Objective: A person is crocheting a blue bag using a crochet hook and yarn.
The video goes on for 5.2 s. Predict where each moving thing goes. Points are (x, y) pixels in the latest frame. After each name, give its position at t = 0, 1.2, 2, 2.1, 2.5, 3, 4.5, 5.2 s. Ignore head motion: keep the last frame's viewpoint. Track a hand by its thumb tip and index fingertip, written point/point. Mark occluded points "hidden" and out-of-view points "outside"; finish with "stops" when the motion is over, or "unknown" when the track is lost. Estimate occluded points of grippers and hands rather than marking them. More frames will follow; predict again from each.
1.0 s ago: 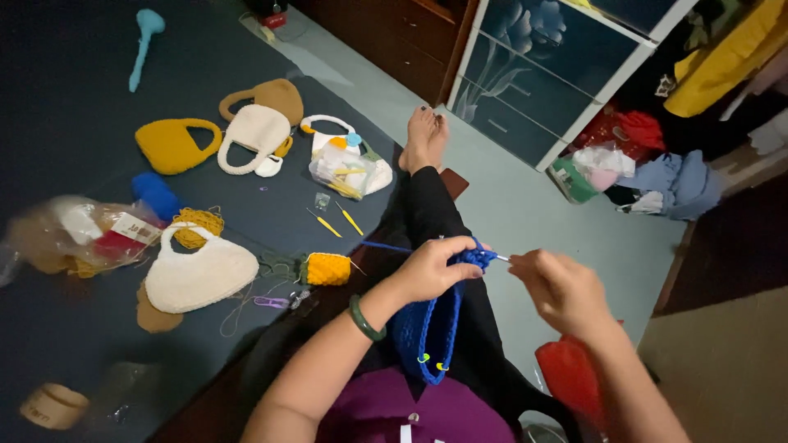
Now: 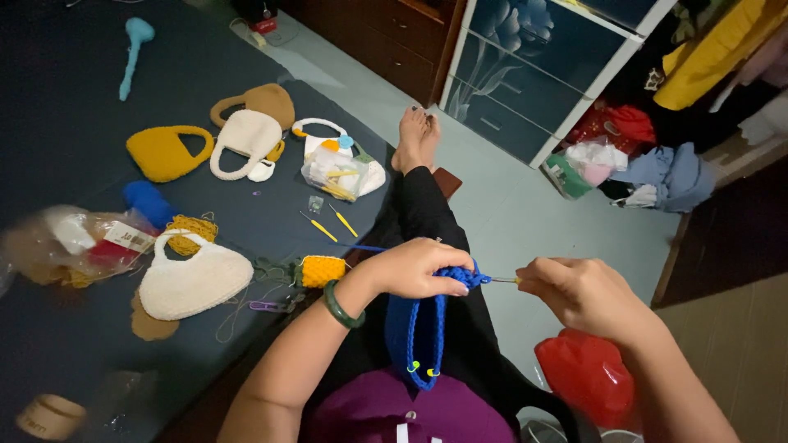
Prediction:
blue crocheted bag: (420, 325) (454, 313) (443, 322) (444, 322) (441, 284) (413, 275) (432, 342) (447, 345)
metal crochet hook with yellow handle: (511, 281) (477, 262) (456, 303) (457, 302) (466, 302) (468, 298) (489, 297) (473, 283)
left hand: (468, 294)/(474, 279) (462, 292)/(459, 264) (433, 304)/(439, 289) (436, 306)/(439, 290) (444, 295)/(439, 282) (456, 299)/(454, 283) (453, 303)/(465, 280) (462, 298)/(471, 267)
right hand: (525, 280)/(525, 288) (489, 268)/(470, 250) (490, 315)/(461, 303) (488, 320)/(463, 303) (490, 319)/(463, 301) (478, 318)/(469, 303) (501, 303)/(475, 286) (499, 306)/(473, 278)

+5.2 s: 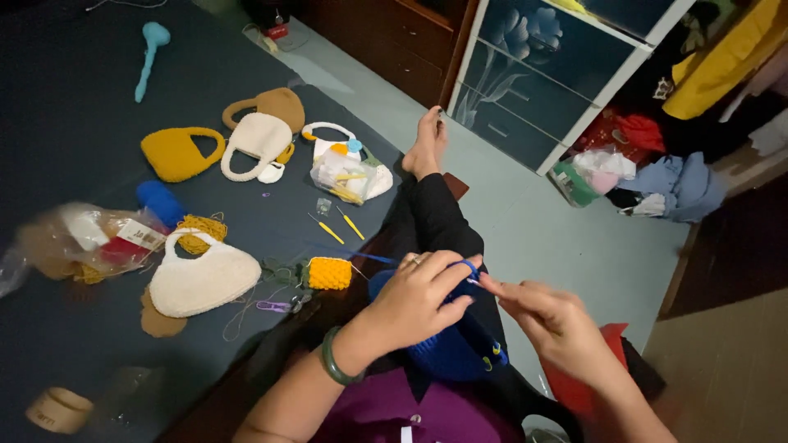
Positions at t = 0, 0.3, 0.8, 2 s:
blue crocheted bag: (453, 345) (435, 316) (437, 335) (385, 320)
metal crochet hook with yellow handle: (480, 284) (485, 278) (497, 283) (506, 295)
left hand: (468, 299)/(479, 268) (477, 298)/(475, 260) (484, 292)/(482, 265) (455, 293)/(472, 286)
right hand: (505, 307)/(480, 279) (495, 302)/(482, 275) (506, 294)/(503, 271) (524, 303)/(526, 298)

